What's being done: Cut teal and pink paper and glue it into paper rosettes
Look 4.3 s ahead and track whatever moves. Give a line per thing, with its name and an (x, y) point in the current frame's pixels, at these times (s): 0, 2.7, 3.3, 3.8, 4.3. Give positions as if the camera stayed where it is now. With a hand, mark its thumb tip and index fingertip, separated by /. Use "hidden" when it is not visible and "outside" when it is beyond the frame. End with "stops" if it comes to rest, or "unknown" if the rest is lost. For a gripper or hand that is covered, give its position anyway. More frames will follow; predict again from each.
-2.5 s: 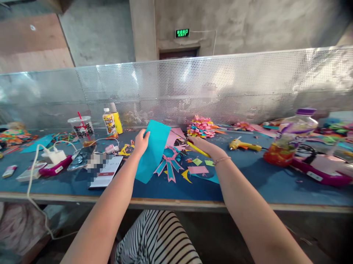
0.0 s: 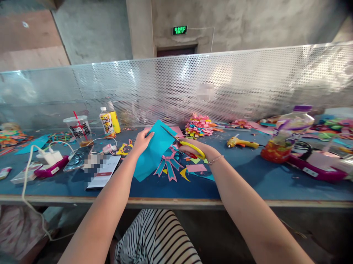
teal paper sheet: (154, 150) (157, 156) (151, 149) (148, 145) (141, 144)
yellow-handled scissors: (183, 143) (183, 143) (194, 148) hidden hidden
folded teal paper strip: hidden hidden hidden (178, 147) (173, 129)
left hand: (154, 132)/(156, 131) (164, 141)/(163, 142) unknown
right hand: (182, 148)/(183, 150) (179, 147)/(181, 152) (195, 142)/(198, 137) (184, 154)/(181, 150) (175, 136)/(178, 137)

